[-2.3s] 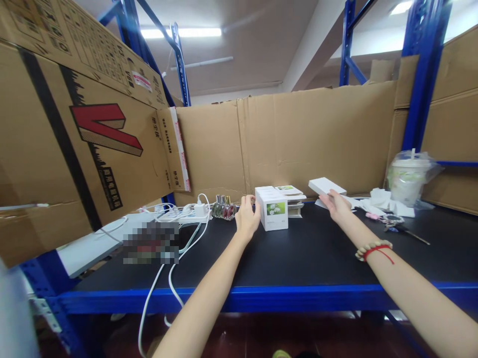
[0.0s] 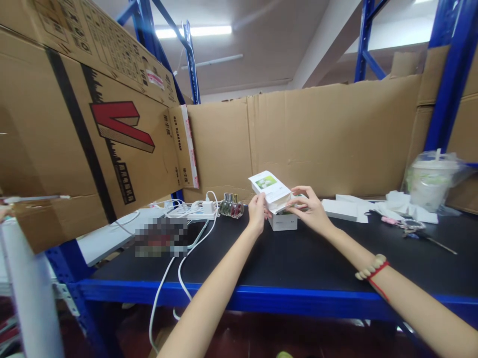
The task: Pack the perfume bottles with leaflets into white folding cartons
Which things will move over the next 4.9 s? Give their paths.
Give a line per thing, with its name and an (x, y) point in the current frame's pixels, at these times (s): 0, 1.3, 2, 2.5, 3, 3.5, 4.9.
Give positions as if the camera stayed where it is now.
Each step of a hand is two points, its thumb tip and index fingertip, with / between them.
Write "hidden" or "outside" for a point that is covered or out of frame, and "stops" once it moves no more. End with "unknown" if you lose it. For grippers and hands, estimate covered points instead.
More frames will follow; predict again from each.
white carton with green flower picture: (270, 191) (276, 181) (284, 179) (285, 180) (280, 183) (280, 181) (248, 185)
left hand: (266, 189)/(267, 199) (268, 185)/(278, 199) (279, 190)/(275, 205) (279, 196)/(267, 177) (285, 205)/(286, 191) (285, 204)/(274, 183) (246, 195)/(236, 187)
right hand: (286, 207)/(286, 208) (288, 198)/(288, 185) (288, 199)/(294, 181) (287, 199)/(296, 178) (293, 193)/(291, 179) (291, 194)/(293, 178) (309, 195)/(307, 186)

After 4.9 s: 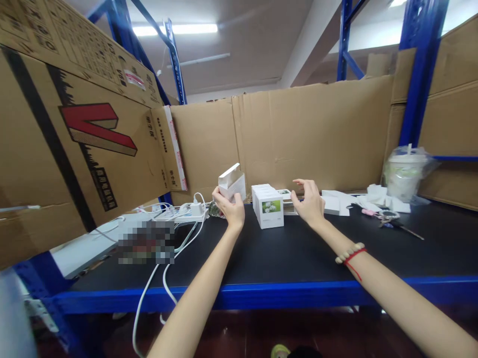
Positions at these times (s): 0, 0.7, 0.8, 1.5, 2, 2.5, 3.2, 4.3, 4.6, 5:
white folded cardboard insert: (331, 204) (331, 204) (331, 204) (304, 206) (296, 207) (296, 198) (248, 192) (261, 199) (255, 211) (257, 211)
white carton with green flower picture: (233, 185) (238, 205) (242, 204) (229, 209) stops
left hand: (232, 195)/(222, 188) (237, 204)/(231, 188) (241, 203)/(240, 185) (264, 215)/(266, 223) (265, 215)/(268, 223) (262, 212)/(266, 218) (259, 200)/(257, 185) (268, 199)/(265, 188) (246, 186)/(246, 183) (262, 188)/(258, 186)
right hand: (293, 192)/(291, 183) (320, 210)/(325, 200) (321, 209)/(322, 199) (305, 213)/(304, 212) (299, 215)/(293, 211) (303, 198)/(303, 189) (275, 204)/(259, 201) (264, 208)/(261, 199) (260, 213)/(256, 204) (263, 207)/(255, 202)

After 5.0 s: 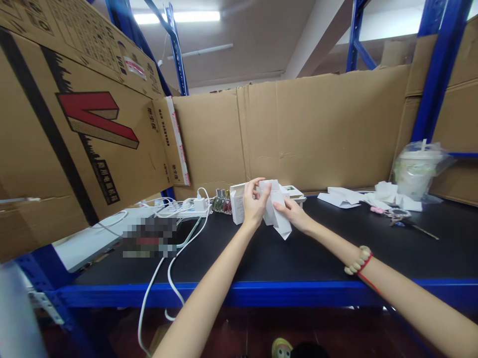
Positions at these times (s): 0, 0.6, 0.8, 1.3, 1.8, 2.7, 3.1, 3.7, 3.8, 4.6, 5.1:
white folded cardboard insert: (277, 207) (275, 205) (275, 204) (275, 208) (274, 212) (274, 213) (288, 193) (292, 188) (293, 187) (301, 184) (299, 187)
white carton with green flower picture: (237, 204) (237, 204) (237, 204) (237, 204) (237, 204) (249, 199) (246, 181) (255, 186) (255, 186) (268, 211) (267, 213)
left hand: (269, 183)/(265, 181) (276, 186)/(265, 178) (278, 191)/(268, 179) (264, 181)/(264, 179) (279, 190)/(271, 183) (251, 199)/(244, 191) (245, 183)/(233, 177) (255, 186)/(251, 176) (255, 186)/(251, 175) (277, 204)/(277, 191) (274, 203)/(272, 195)
right hand: (271, 202)/(261, 198) (266, 210)/(267, 188) (266, 212)/(267, 188) (268, 207)/(264, 189) (265, 218)/(266, 187) (265, 227)/(264, 206) (288, 188)/(273, 193) (302, 175)/(286, 186) (304, 174)/(286, 185) (312, 171)/(286, 174) (309, 171)/(281, 180)

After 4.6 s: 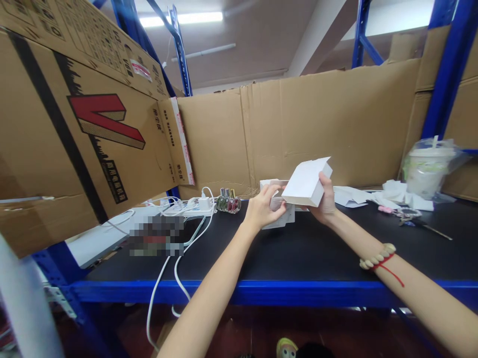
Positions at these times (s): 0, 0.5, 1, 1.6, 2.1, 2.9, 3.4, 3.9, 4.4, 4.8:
white folded cardboard insert: (306, 183) (304, 185) (308, 182) (306, 180) (296, 187) hidden hidden hidden hidden hidden
white carton with green flower picture: (273, 209) (273, 212) (275, 215) (282, 217) (280, 217) (272, 208) (279, 211) (280, 215) (281, 218) (308, 206)
left hand: (282, 203)/(281, 190) (279, 202)/(277, 193) (284, 207)/(280, 190) (293, 211)/(286, 195) (290, 212)/(285, 194) (260, 196)/(258, 188) (245, 186)/(252, 188) (235, 197)/(236, 192) (228, 209)/(226, 203) (231, 202)/(228, 202)
right hand: (318, 169)/(290, 173) (314, 169)/(285, 179) (315, 166)/(290, 177) (292, 181)/(305, 179) (284, 193)/(293, 178) (278, 203)/(278, 189) (282, 191)/(282, 184) unknown

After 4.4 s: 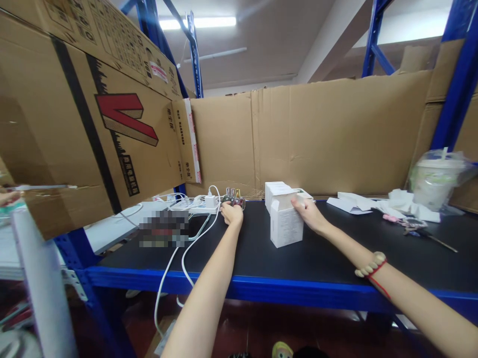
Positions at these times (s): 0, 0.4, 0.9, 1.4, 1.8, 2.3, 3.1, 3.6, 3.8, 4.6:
white carton with green flower picture: (286, 220) (313, 210) (323, 205) (322, 206) (322, 208) (314, 206) (312, 207) stops
pink perfume bottle with gold cap: (238, 201) (238, 201) (242, 201) (248, 203) stops
left hand: (233, 209)/(231, 203) (236, 202)/(233, 202) (244, 208)/(241, 203) (230, 199)/(230, 199) (233, 207)/(230, 199) (240, 210)/(244, 198) (237, 209)/(239, 206) (235, 209)/(233, 194) (237, 209)/(231, 197) (238, 199)/(241, 204)
right hand: (289, 199)/(287, 206) (293, 187)/(284, 203) (303, 184)/(301, 201) (300, 186)/(304, 202) (300, 188)/(302, 202) (304, 185)/(303, 199) (299, 190)/(301, 200) stops

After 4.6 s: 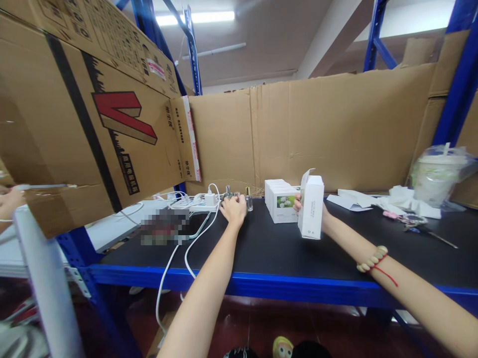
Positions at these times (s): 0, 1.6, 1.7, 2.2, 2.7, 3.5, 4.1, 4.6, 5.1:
white carton with green flower picture: (311, 206) hidden hidden (293, 209) (287, 209) (277, 208) stops
greenish perfume bottle with silver cap: (238, 202) (252, 205) (251, 205) (245, 203) (245, 203) (250, 180) (273, 187) (277, 189) (277, 190)
pink perfume bottle with gold cap: (249, 201) (243, 195) (243, 195) (233, 197) (235, 201) stops
left hand: (238, 197)/(241, 202) (253, 199)/(252, 203) (252, 199)/(251, 203) (251, 204)/(239, 202) (249, 205)/(243, 201) (257, 178)/(247, 176) (280, 190)/(271, 184) (285, 194)/(274, 186) (284, 193)/(277, 190)

